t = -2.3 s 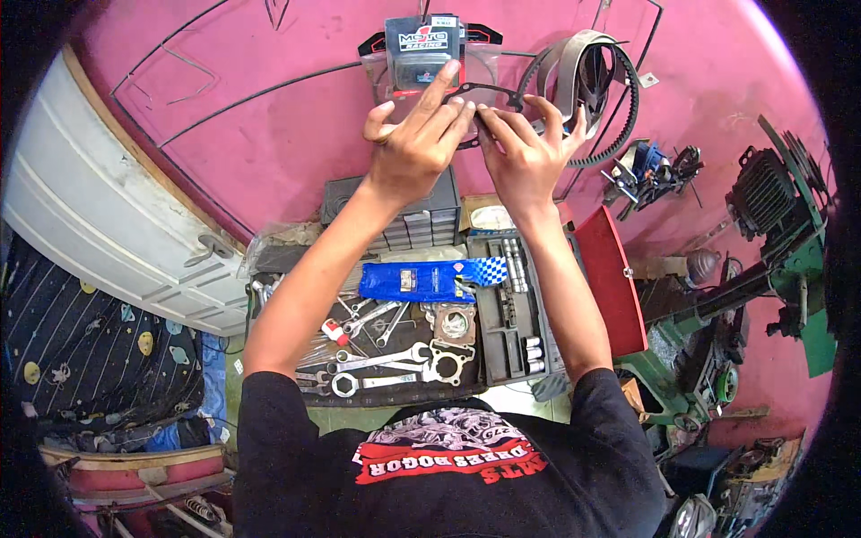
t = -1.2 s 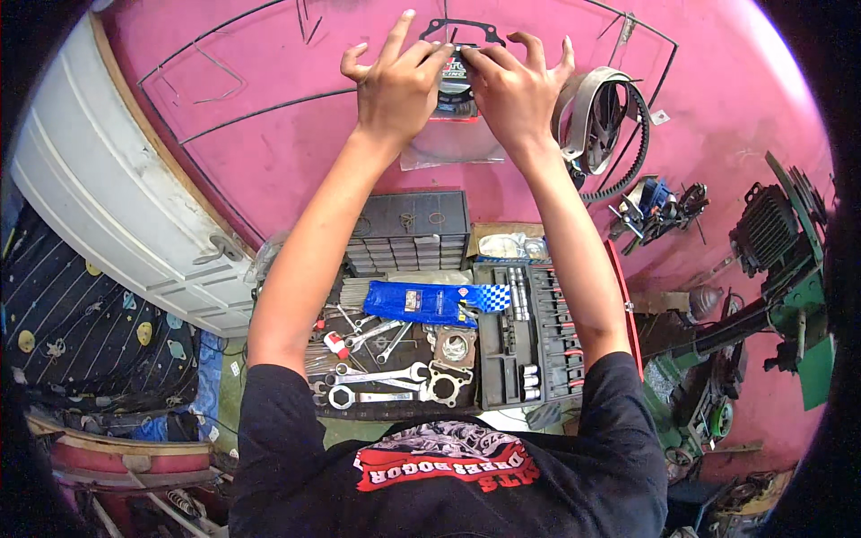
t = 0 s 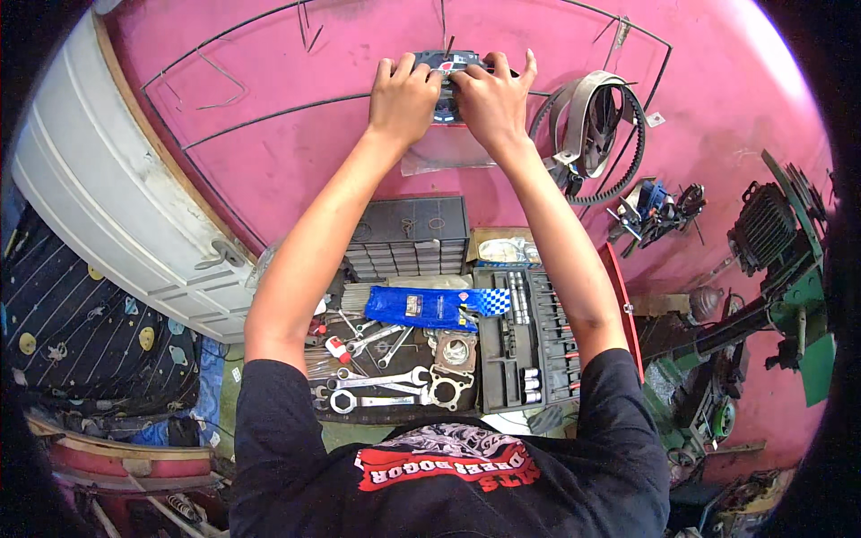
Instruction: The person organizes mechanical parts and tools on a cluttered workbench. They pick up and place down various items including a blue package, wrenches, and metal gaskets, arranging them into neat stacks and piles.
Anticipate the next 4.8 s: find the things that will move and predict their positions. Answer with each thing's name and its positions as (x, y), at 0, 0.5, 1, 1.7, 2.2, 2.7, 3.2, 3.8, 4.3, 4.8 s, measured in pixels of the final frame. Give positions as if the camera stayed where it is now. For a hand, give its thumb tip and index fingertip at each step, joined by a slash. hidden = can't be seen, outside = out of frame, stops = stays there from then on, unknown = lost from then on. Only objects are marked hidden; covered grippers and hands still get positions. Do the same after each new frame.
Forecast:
left hand: (427, 88)/(434, 75) (432, 88)/(434, 77) (431, 91)/(435, 76) (447, 165)/(451, 155) (440, 232)/(445, 221) (434, 314)/(435, 303) (444, 381)/(442, 375) (443, 387)/(446, 382) (441, 386)/(444, 380) (440, 382)/(444, 374)
right hand: (465, 87)/(457, 76) (463, 88)/(459, 80) (461, 92)/(457, 79) (457, 124)/(454, 104) (461, 204)/(461, 181) (453, 319)/(453, 307) (459, 384)/(458, 373) (460, 395)/(461, 384) (456, 396)/(459, 383) (456, 386)/(460, 375)

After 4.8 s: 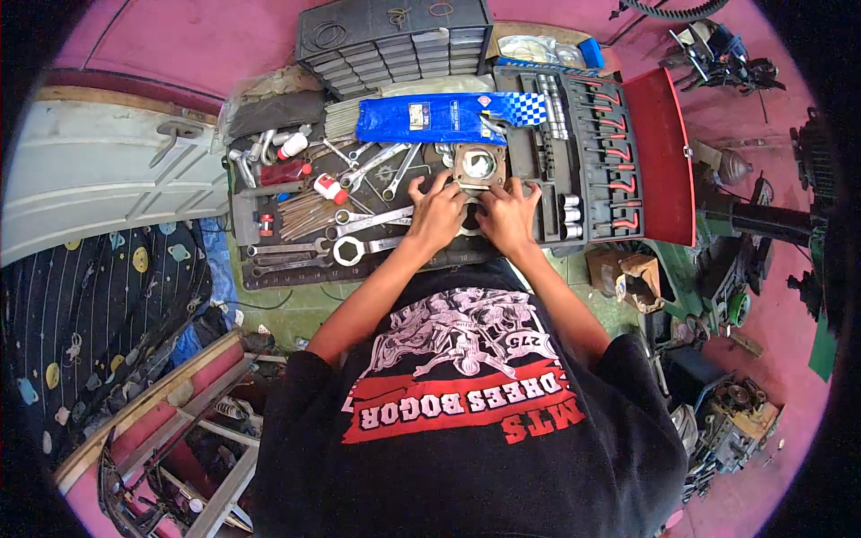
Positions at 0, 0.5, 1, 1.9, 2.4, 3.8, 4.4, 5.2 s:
thick silver gasket: (471, 215) (477, 179) (486, 147) outside outside hidden hidden hidden
left hand: (461, 208)/(465, 198) (468, 183)/(473, 165) (472, 142)/(476, 121) outside outside unknown
right hand: (481, 213)/(484, 199) (491, 182)/(494, 169) (499, 137)/(500, 121) (537, 8)/outside outside unknown

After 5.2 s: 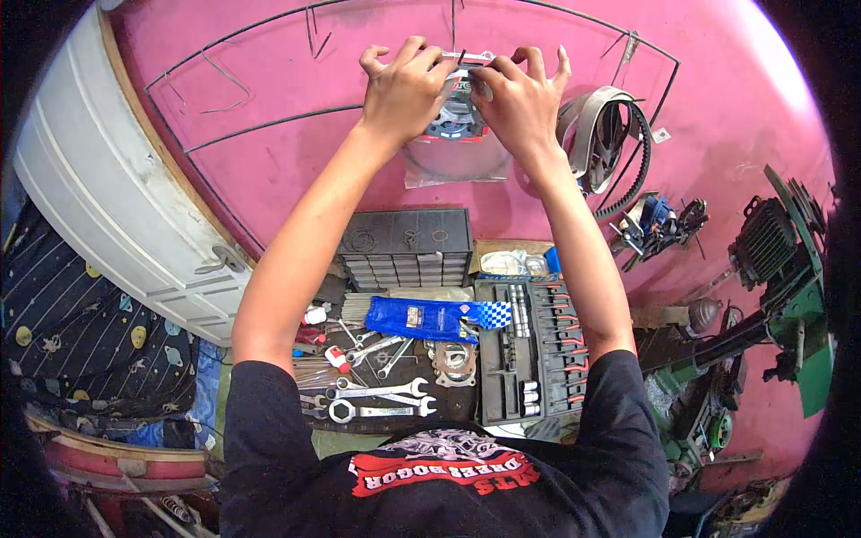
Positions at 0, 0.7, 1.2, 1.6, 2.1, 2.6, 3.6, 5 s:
thick silver gasket: (459, 89) (456, 98) (453, 102) (454, 102) (455, 101) (453, 110) stops
brownish metal gasket: (455, 362) (455, 362) (455, 362) (455, 362) (455, 362) (455, 362) (453, 363) (448, 379)
left hand: (446, 85)/(453, 65) (441, 86)/(445, 73) (445, 87)/(444, 78) (447, 88)/(446, 79) (445, 93)/(448, 81) (456, 226)/(464, 213) (446, 373)/(446, 368) (435, 399)/(439, 389)
right hand: (479, 89)/(475, 70) (473, 92)/(473, 82) (474, 91)/(469, 81) (478, 92)/(469, 85) (482, 91)/(471, 83) (480, 218)/(472, 204) (468, 372)/(466, 370) (460, 400)/(461, 391)

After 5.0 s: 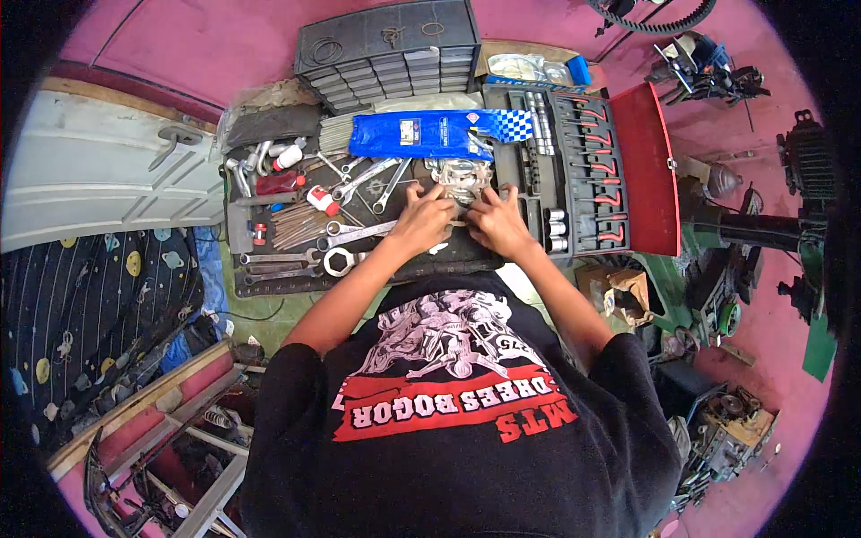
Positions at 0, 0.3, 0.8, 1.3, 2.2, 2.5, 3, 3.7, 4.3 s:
brownish metal gasket: (459, 206) (460, 210) (459, 210) (460, 210) (454, 121) (457, 5) hidden hidden hidden
left hand: (445, 231)/(448, 218) (441, 238)/(450, 222) (443, 233)/(450, 193) (445, 236)/(450, 193) (433, 160)/(439, 104) (422, 62)/outside unknown
right hand: (474, 230)/(474, 220) (473, 238)/(470, 223) (477, 235)/(472, 193) (478, 234)/(472, 193) (479, 159)/(474, 99) (496, 62)/outside unknown

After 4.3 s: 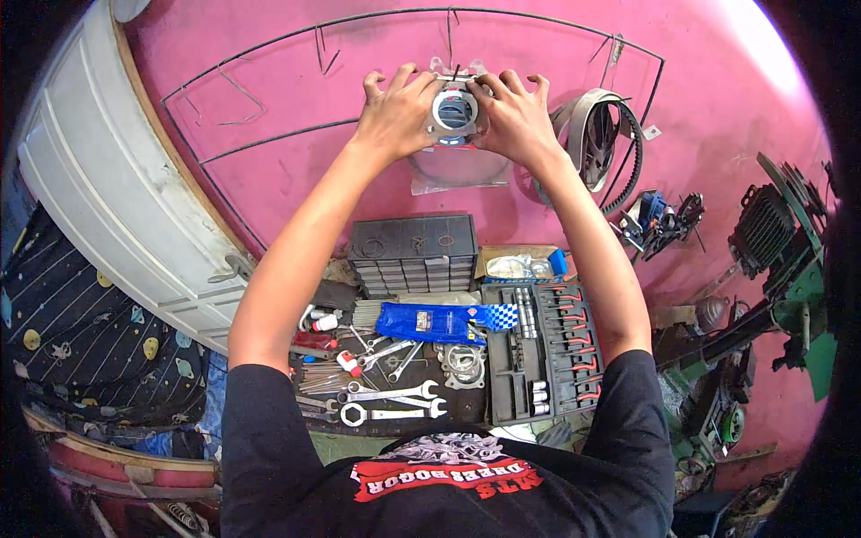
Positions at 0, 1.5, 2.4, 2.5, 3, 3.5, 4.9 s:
brownish metal gasket: (456, 106) (452, 114) (454, 129) stops
gray metal gasket: (463, 364) (463, 364) (463, 364) (463, 364) (463, 364) (463, 365) (457, 393)
left hand: (439, 132)/(441, 82) (430, 132)/(442, 90) (451, 207)/(455, 192) (452, 231)/(456, 218) (456, 341)/(458, 333) (452, 377)/(455, 370) (448, 409)/(451, 399)
right hand: (480, 138)/(472, 83) (484, 132)/(468, 91) (477, 209)/(470, 195) (475, 232)/(470, 220) (470, 340)/(471, 335) (473, 378)/(471, 373) (467, 410)/(465, 402)

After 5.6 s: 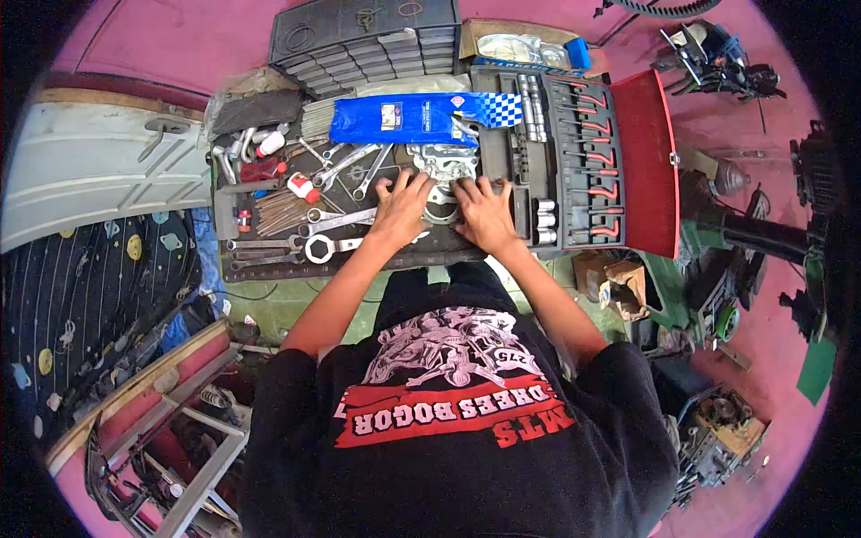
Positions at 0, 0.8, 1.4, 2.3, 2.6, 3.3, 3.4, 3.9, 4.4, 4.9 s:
gray metal gasket: (441, 202) (457, 198) (452, 200) (445, 170) (439, 81) hidden hidden hidden hidden hidden
left hand: (426, 226)/(433, 181) (441, 224)/(439, 178) (445, 219)/(443, 178) (428, 188)/(432, 141) (428, 109)/(423, 49) unknown
right hand: (460, 228)/(455, 183) (479, 218)/(465, 175) (482, 221)/(468, 178) (479, 188)/(462, 137) (481, 106)/(467, 45) unknown

